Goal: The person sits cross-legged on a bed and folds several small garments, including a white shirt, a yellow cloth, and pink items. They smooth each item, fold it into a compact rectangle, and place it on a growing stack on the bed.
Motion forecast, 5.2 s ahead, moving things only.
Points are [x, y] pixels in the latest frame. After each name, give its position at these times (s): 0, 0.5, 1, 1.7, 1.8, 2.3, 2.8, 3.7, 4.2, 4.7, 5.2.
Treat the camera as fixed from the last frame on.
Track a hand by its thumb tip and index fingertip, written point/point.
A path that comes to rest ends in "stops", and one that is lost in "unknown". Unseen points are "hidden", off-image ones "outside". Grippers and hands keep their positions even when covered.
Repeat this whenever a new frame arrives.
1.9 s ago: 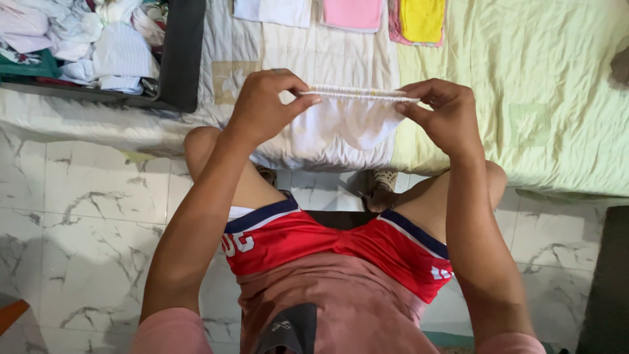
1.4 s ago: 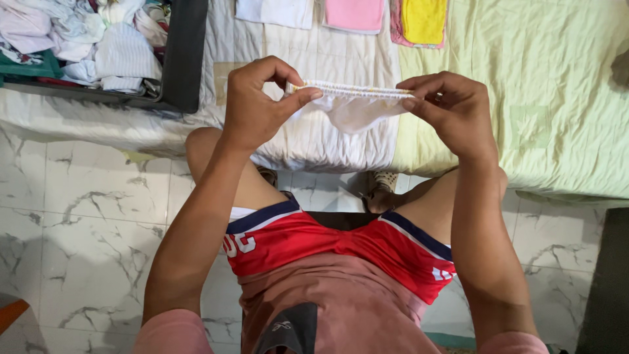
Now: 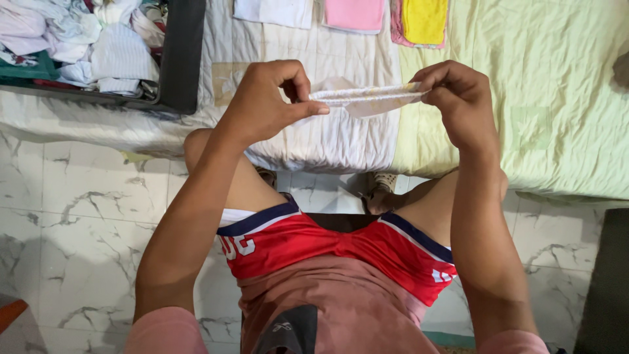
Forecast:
small white shorts with yellow print and trim: [366, 98] [369, 118] [361, 98] [364, 141] [365, 124] [342, 97] [344, 85] [337, 81] [341, 90] stops
left hand: [325, 108]/[303, 100] [316, 129]/[349, 103] [354, 110]/[360, 75] [340, 141]/[374, 89] [337, 123]/[359, 67] [304, 117]/[293, 97] [320, 105]/[320, 82] [315, 114]/[308, 88] [311, 115]/[305, 116] [311, 115]/[310, 122] [306, 105]/[294, 107]
right hand: [429, 95]/[424, 87] [413, 98]/[416, 84] [348, 131]/[357, 123] [366, 131]/[365, 113] [377, 131]/[376, 118] [396, 101]/[403, 92] [318, 102]/[314, 84] [341, 111]/[339, 90] [369, 114]/[372, 111] [379, 111]/[378, 111] [369, 105]/[380, 107]

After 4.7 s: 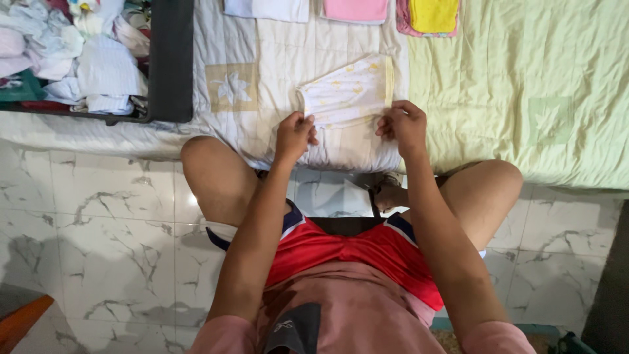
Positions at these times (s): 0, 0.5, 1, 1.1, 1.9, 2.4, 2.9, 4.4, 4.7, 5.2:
small white shorts with yellow print and trim: [349, 92] [345, 90] [332, 104] [335, 110] [337, 123] [335, 129] [334, 130] [334, 126] [331, 128] [324, 125]
left hand: [314, 117]/[313, 123] [308, 106]/[296, 108] [312, 129]/[299, 135] [321, 137]/[303, 138] [316, 125]/[309, 121] [323, 151]/[331, 141] [299, 125]/[300, 127] [318, 120]/[310, 114] [307, 109]/[301, 108] [302, 107]/[288, 105]
right hand: [388, 109]/[387, 109] [377, 104]/[389, 105] [347, 146]/[357, 125] [327, 163]/[331, 138] [345, 140]/[347, 151] [347, 147]/[350, 160] [340, 154]/[345, 159] [346, 131]/[353, 129] [347, 127]/[354, 126] [347, 129]/[351, 133]

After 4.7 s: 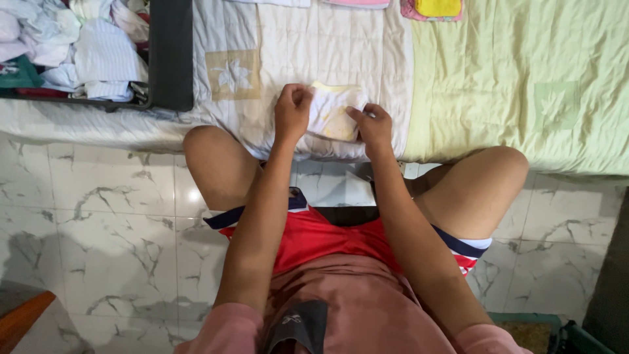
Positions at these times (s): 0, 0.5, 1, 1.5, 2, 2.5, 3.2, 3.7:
small white shorts with yellow print and trim: [335, 111] [328, 108] [348, 36] outside outside stops
left hand: [311, 92]/[305, 91] [305, 89]/[291, 88] [343, 27]/[327, 19] outside outside outside outside [297, 18]/outside
right hand: [351, 110]/[359, 109] [352, 112]/[355, 116] [392, 96]/[387, 99] [380, 94]/[378, 103] [380, 93]/[377, 102] [376, 94]/[375, 104] outside [377, 19]/[367, 21]

